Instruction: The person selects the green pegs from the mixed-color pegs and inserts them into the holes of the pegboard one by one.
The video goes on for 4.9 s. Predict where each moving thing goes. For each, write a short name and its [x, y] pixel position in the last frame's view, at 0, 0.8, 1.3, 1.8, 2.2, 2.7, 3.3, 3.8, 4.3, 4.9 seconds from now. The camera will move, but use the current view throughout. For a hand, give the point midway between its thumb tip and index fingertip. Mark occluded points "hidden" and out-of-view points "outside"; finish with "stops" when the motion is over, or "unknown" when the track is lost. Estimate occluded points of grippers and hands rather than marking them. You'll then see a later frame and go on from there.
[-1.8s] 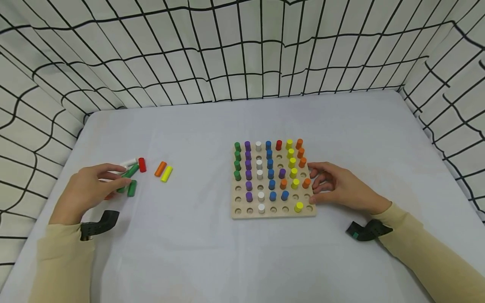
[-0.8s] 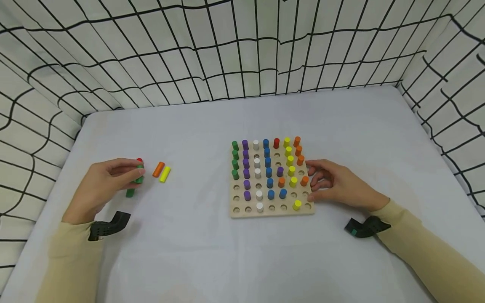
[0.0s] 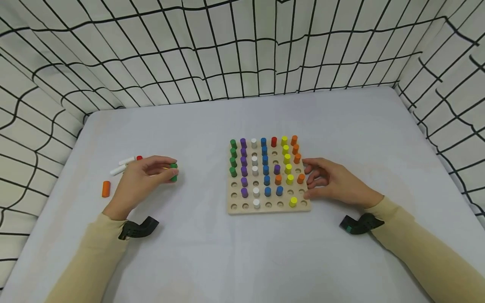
green wooden peg: [174, 173] [206, 176] [220, 177] [230, 180] stops
left hand: [169, 168] [201, 174] [214, 178] [223, 182] [227, 183] [227, 183] [219, 181] [186, 173] [149, 170] [124, 174]

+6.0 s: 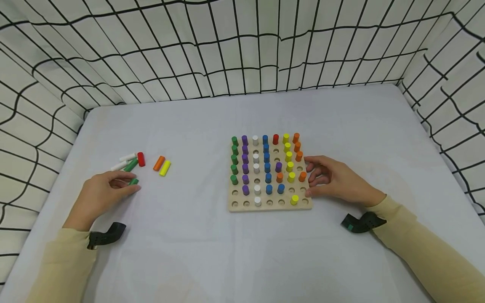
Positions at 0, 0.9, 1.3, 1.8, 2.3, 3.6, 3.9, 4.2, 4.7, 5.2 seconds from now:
green wooden peg: [133, 183] [142, 176] [151, 173] [164, 172] [178, 172] [210, 178] [219, 180] [223, 180] [222, 178] [225, 182]
left hand: [131, 183] [139, 173] [147, 169] [160, 167] [174, 169] [206, 176] [213, 178] [217, 179] [216, 178] [219, 183]

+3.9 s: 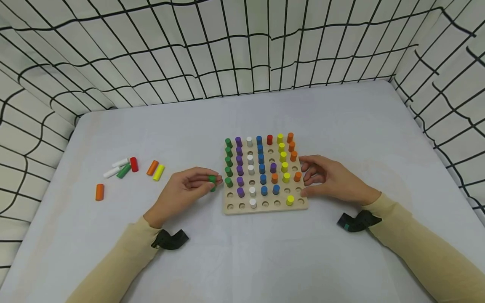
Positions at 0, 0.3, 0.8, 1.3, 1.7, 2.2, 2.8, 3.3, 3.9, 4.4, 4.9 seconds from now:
green wooden peg: [213, 183] [217, 183] [216, 181] [219, 185] [225, 190] [228, 191] stops
left hand: [207, 181] [211, 182] [210, 180] [213, 186] [220, 191] [222, 193] [222, 194] [222, 195] [210, 189] [182, 172] [135, 151]

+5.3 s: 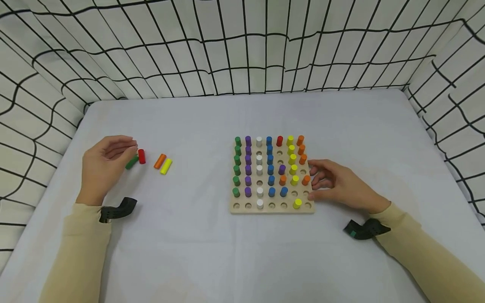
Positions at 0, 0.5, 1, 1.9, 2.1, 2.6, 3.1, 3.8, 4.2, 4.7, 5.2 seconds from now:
green wooden peg: [132, 162] [132, 162] [134, 163] [138, 164] [138, 164] [138, 164] [139, 160] [148, 154] [162, 154] [177, 160] [203, 168]
left hand: [127, 145] [123, 150] [124, 154] [132, 165] [133, 165] [132, 165] [133, 161] [143, 155] [156, 155] [171, 161] [195, 171]

